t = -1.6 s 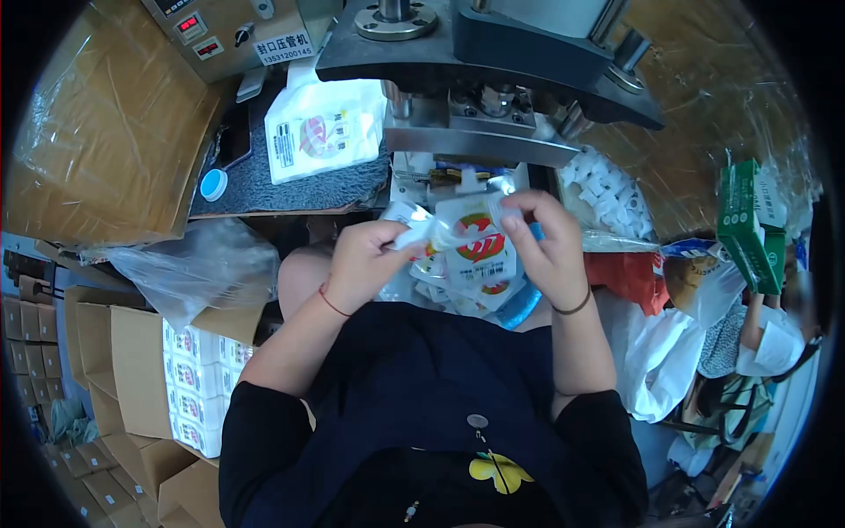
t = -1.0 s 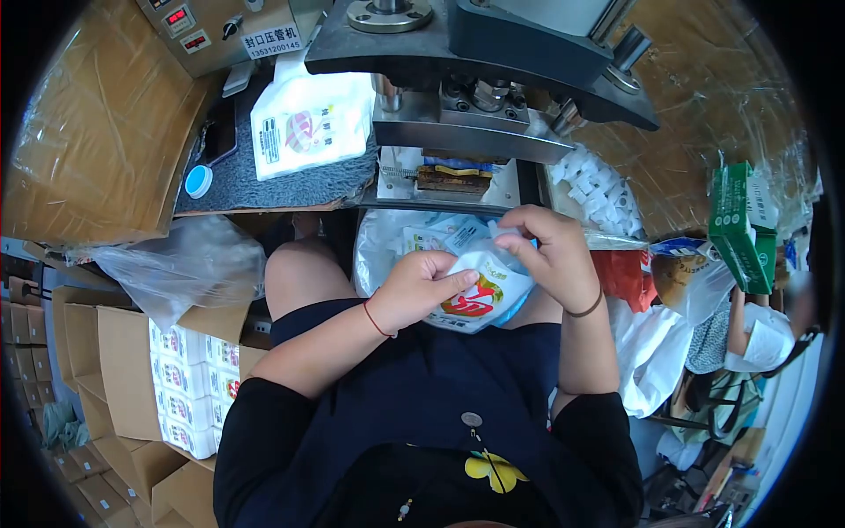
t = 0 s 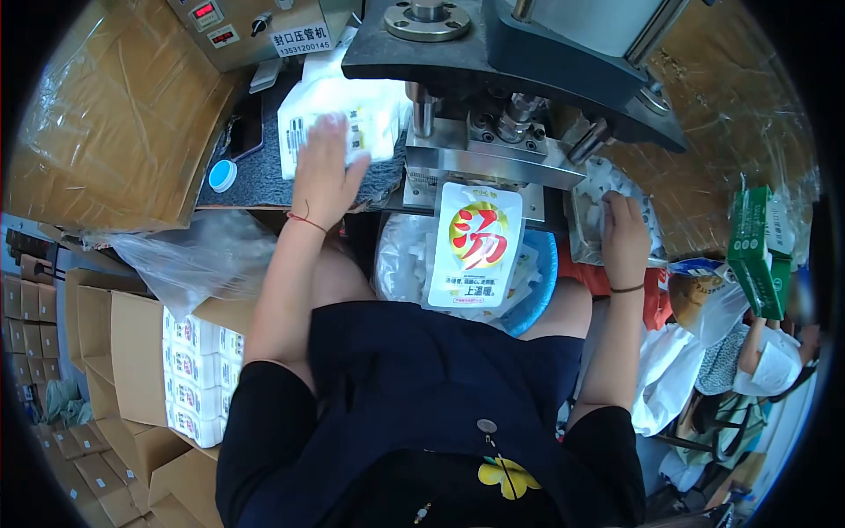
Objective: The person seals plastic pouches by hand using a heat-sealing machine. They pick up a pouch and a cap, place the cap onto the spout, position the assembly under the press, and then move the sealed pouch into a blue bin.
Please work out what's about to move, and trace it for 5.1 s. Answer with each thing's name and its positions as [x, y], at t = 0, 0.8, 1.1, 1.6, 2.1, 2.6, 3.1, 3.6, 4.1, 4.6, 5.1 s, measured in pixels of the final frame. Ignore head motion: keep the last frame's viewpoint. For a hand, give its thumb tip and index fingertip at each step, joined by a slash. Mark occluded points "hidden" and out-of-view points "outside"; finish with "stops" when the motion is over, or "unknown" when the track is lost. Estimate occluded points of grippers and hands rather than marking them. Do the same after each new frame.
printed white pouch: [337, 125] [492, 304] [483, 282] [444, 270] [463, 286] [483, 296] [476, 251] [526, 245] hidden hidden hidden
white plastic spout cap: [607, 205] [529, 251] [486, 215] hidden hidden hidden hidden hidden hidden hidden hidden
white plastic spout cap: hidden hidden hidden hidden [531, 243] [510, 230] hidden hidden hidden hidden hidden
left hand: [356, 156]/[342, 119] [488, 295]/[496, 300] [482, 279]/[494, 265] [438, 269]/[441, 267] [468, 290]/[459, 291] [481, 305]/[493, 295] [438, 225]/[444, 214] [229, 286]/[224, 273] [232, 249]/[226, 247] [234, 269]/[232, 270] [196, 256]/[197, 253]
right hand: [606, 208]/[610, 197] [533, 244]/[535, 239] [596, 210]/[596, 194] [594, 211]/[598, 197] [541, 249]/[541, 239] [563, 241]/[564, 223] [501, 309]/[499, 300] [474, 259]/[478, 247] [460, 263]/[464, 253] [473, 285]/[476, 277] [489, 292]/[486, 278]

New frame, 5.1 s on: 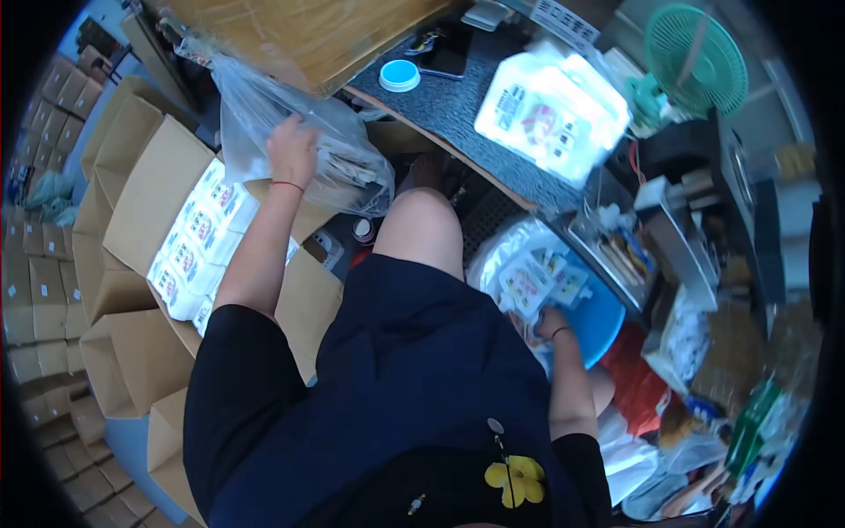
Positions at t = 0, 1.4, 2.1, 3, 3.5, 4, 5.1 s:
printed white pouch: [545, 121] [580, 295] [598, 346] [601, 304] hidden hidden hidden
printed white pouch: hidden [609, 161] [609, 161] [562, 197] [626, 346] [627, 365] [629, 318]
printed white pouch: hidden hidden hidden [574, 133] [574, 133] [574, 133] [597, 275]
white plastic spout cap: hidden [663, 322] [645, 311] hidden hidden hidden hidden
clear plastic bag: [301, 143] [341, 146] stops
left hand: [308, 133]/[310, 130] [573, 290]/[574, 281] [599, 346]/[601, 345] [543, 204]/[556, 186] [603, 333]/[590, 333] [608, 358]/[604, 358] [583, 276]/[578, 271]
right hand: [536, 326]/[538, 314] [670, 322]/[664, 315] [681, 324]/[687, 309] [675, 342]/[679, 330] [661, 316]/[661, 310] [665, 329]/[666, 319] [645, 334]/[656, 319]

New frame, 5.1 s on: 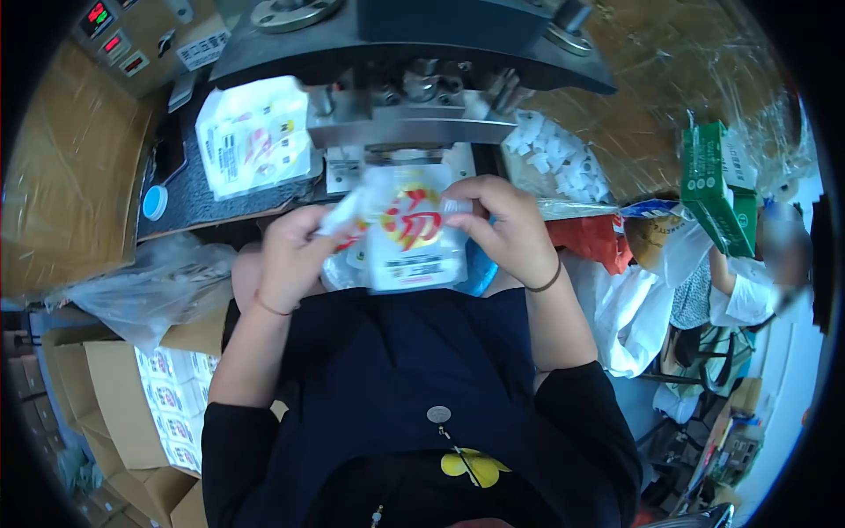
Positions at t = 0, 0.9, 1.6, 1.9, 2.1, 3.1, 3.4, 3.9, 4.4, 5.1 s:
printed white pouch: [346, 219] [400, 223] [426, 229] hidden hidden hidden hidden hidden hidden hidden
printed white pouch: [253, 140] [253, 140] [368, 236] [432, 284] [436, 272] [404, 224] hidden hidden hidden hidden
printed white pouch: hidden hidden [249, 131] [249, 131] [249, 131] [305, 205] [412, 253] [413, 232] [408, 222] hidden
printed white pouch: hidden hidden hidden hidden hidden [248, 133] [248, 133] [248, 133] [244, 137] [430, 283]
white plastic spout cap: [457, 206] hidden [408, 160] hidden hidden hidden hidden hidden hidden hidden
white plastic spout cap: hidden hidden [438, 204] [456, 220] [451, 200] hidden hidden hidden hidden hidden
white plastic spout cap: hidden hidden hidden hidden hidden [532, 174] [429, 192] [408, 155] hidden hidden
white plastic spout cap: hidden hidden hidden hidden hidden hidden hidden hidden [543, 157] [456, 216]
left hand: [346, 227]/[345, 225] [396, 209]/[404, 200] [355, 244]/[356, 235] [432, 276]/[442, 270] [432, 278]/[444, 262] [300, 222]/[303, 210] [398, 254]/[399, 252] [402, 234]/[411, 220] [285, 168]/[272, 133] [423, 266]/[435, 268]
right hand: [454, 220]/[451, 196] [523, 166]/[523, 153] [444, 206]/[444, 198] [461, 206]/[455, 202] [496, 174]/[487, 158] [533, 177]/[531, 163] [448, 194]/[443, 185] [527, 167]/[526, 145] [543, 163]/[547, 148] [456, 212]/[450, 203]

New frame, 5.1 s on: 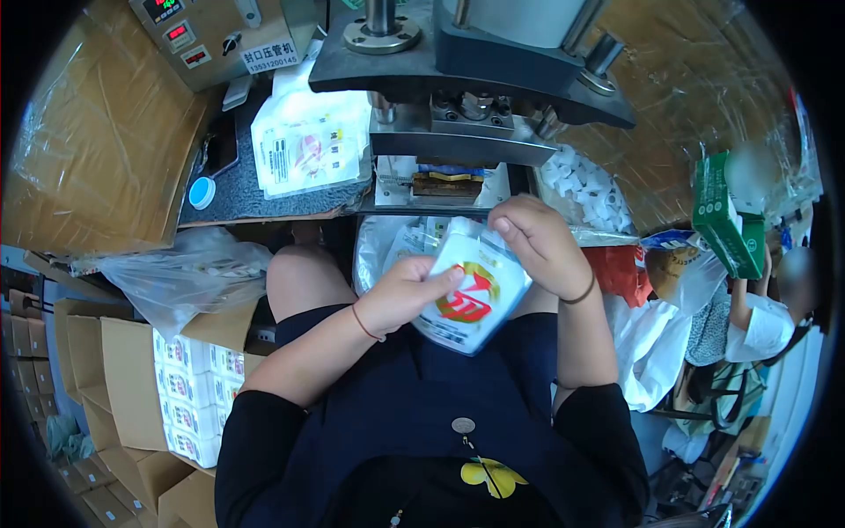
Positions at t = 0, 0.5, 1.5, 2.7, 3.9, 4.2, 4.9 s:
printed white pouch: [469, 288] [449, 240] hidden hidden hidden hidden hidden
printed white pouch: [312, 148] [312, 148] [449, 290] [447, 242] hidden hidden hidden
printed white pouch: hidden hidden [292, 167] [314, 133] [451, 251] [448, 237] [455, 239]
printed white pouch: hidden hidden hidden hidden [310, 140] [310, 140] [415, 236]
left hand: [461, 275]/[470, 280] [442, 233]/[452, 222] [432, 304]/[427, 295] [337, 163]/[323, 126] [446, 241]/[455, 234] [434, 215]/[438, 210] [405, 247]/[397, 243]
right hand: [495, 227]/[490, 220] [561, 203]/[559, 188] [490, 288]/[496, 260] [560, 183]/[567, 181] [565, 200]/[568, 184] [561, 195]/[563, 173] [484, 216]/[482, 203]

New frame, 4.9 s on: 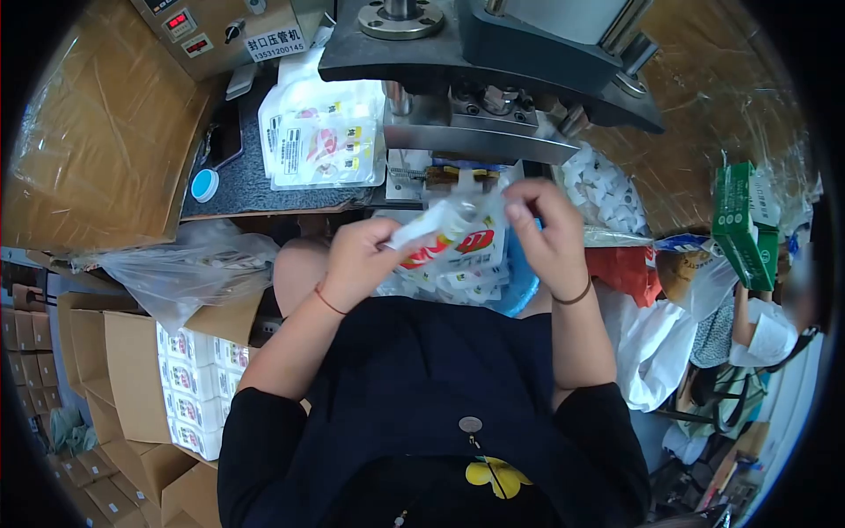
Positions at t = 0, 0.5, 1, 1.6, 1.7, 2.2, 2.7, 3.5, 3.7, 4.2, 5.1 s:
printed white pouch: [429, 235] [483, 276] [460, 237] [460, 239] [460, 239] hidden hidden hidden hidden hidden hidden
printed white pouch: [323, 145] [323, 145] [323, 145] [392, 226] [439, 249] [469, 260] [461, 237] hidden hidden hidden hidden
printed white pouch: hidden hidden hidden [320, 127] [320, 127] [320, 127] [314, 125] [477, 289] [485, 285] [466, 246] [462, 234]
printed white pouch: hidden hidden hidden hidden hidden hidden hidden [320, 131] [320, 131] [320, 131] [409, 221]
white plastic spout cap: hidden hidden hidden hidden [510, 189] [479, 187] hidden hidden hidden hidden hidden
white plastic spout cap: hidden hidden hidden hidden hidden hidden hidden [508, 228] [508, 227] [473, 170] [464, 172]
left hand: [418, 245]/[410, 240] [475, 290]/[487, 285] [443, 223]/[446, 205] [379, 233]/[382, 226] [425, 255]/[422, 252] [462, 266]/[473, 256] [338, 148]/[323, 115] [466, 272]/[468, 282] [475, 278]/[474, 284] [459, 247]/[469, 233] [390, 238]/[388, 233]
right hand: [503, 217]/[502, 203] [536, 205]/[526, 188] [576, 203]/[578, 190] [508, 227]/[505, 212] [501, 203]/[505, 197] [578, 190]/[574, 170] [584, 184]/[585, 180] [508, 219]/[507, 213] [515, 227]/[512, 221] [599, 212]/[609, 197] [532, 222]/[530, 202]

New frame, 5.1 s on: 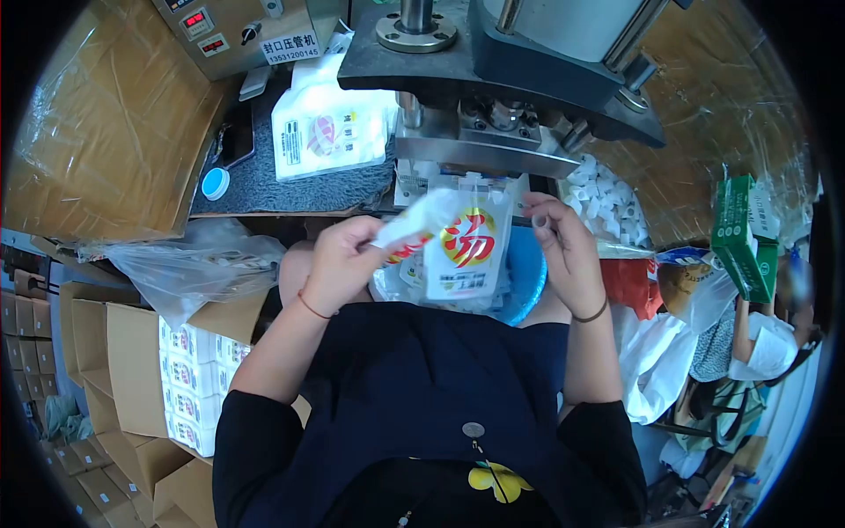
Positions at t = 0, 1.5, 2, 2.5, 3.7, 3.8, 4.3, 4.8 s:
printed white pouch: [416, 227] [465, 246] hidden hidden hidden hidden hidden hidden
printed white pouch: [330, 132] [345, 185] [464, 279] [487, 292] hidden hidden hidden hidden
printed white pouch: hidden hidden [332, 133] [332, 133] [469, 278] [476, 294] [468, 247] [465, 245]
printed white pouch: hidden hidden hidden hidden [333, 136] [333, 136] [333, 136] [350, 204]
white plastic spout cap: hidden hidden [533, 231] [510, 230] hidden hidden hidden hidden
white plastic spout cap: hidden hidden hidden hidden [489, 225] [509, 246] hidden hidden
left hand: [397, 243]/[395, 238] [363, 211]/[363, 181] [455, 279]/[447, 275] [480, 306]/[492, 295] [459, 272]/[455, 278] [470, 282]/[476, 289] [463, 234]/[470, 224] [359, 221]/[359, 197]
right hand: [535, 231]/[534, 212] [584, 209]/[585, 193] [540, 234]/[534, 218] [580, 223]/[570, 207] [503, 223]/[503, 219] [514, 235]/[515, 234] [576, 216]/[574, 198] [596, 205]/[596, 187]

